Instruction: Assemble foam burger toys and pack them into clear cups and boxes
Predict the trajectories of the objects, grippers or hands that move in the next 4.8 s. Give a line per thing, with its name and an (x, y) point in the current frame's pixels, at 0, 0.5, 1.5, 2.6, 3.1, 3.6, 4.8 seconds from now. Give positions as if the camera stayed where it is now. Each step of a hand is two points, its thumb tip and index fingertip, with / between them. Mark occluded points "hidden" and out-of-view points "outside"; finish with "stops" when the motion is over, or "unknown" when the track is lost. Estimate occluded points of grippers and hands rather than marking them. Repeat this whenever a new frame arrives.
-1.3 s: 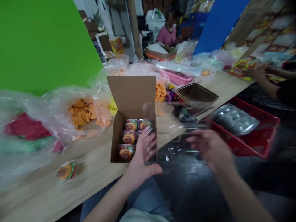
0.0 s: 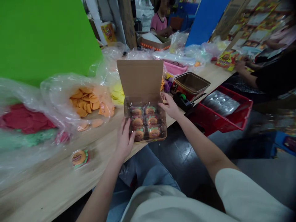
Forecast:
cardboard burger display box: (144, 108) (134, 115) (67, 156) (58, 156) (58, 154) (59, 153) (49, 157)
clear plastic divider tray: (146, 120) (138, 126) (58, 182) (54, 183) (65, 176) (70, 175) (61, 177)
left hand: (134, 131)/(129, 118) (122, 141)/(119, 127) (79, 193)/(39, 198) (74, 195)/(60, 184) (86, 189)/(65, 180) (91, 188)/(70, 174) (97, 201)/(92, 181)
right hand: (161, 104)/(161, 94) (151, 109)/(150, 98) (80, 136)/(79, 128) (88, 137)/(85, 128) (107, 161)/(107, 145) (116, 162)/(112, 147) (103, 168)/(95, 155)

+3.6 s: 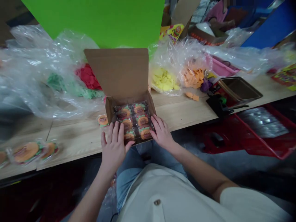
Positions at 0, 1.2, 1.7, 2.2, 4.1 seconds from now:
clear plastic divider tray: (133, 122) (131, 121) (124, 127) stops
foam burger in clear cup: (103, 120) (103, 120) (119, 106) (139, 88) (138, 100)
foam burger in clear cup: (27, 152) (27, 152) (11, 155) (28, 136) (121, 103)
foam burger in clear cup: (50, 150) (50, 150) (50, 150) hidden (98, 131)
left hand: (133, 140)/(123, 124) (133, 151)/(134, 136) (45, 152)/outside (50, 139)/(14, 121) unknown
right hand: (152, 131)/(152, 118) (144, 130)/(141, 117) unknown

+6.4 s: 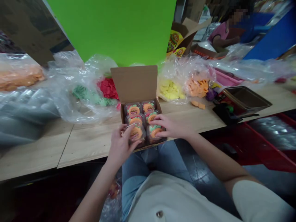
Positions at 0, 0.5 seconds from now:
left hand: (139, 141)/(134, 126) (138, 127)/(137, 112)
right hand: (157, 135)/(151, 124) (152, 115)/(150, 105)

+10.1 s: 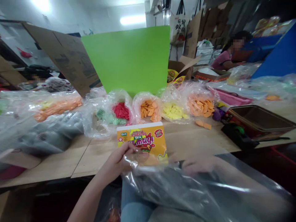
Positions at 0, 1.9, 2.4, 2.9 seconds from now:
cardboard burger display box: (142, 147) (146, 177) (145, 167) (144, 165)
clear plastic wrapping bag: (185, 185) (144, 144) (146, 138) (145, 136)

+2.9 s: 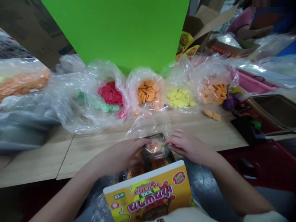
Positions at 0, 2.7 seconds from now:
cardboard burger display box: (148, 185) (147, 160)
clear plastic wrapping bag: (148, 139) (150, 146)
right hand: (170, 147)/(168, 147) (171, 146)/(165, 136)

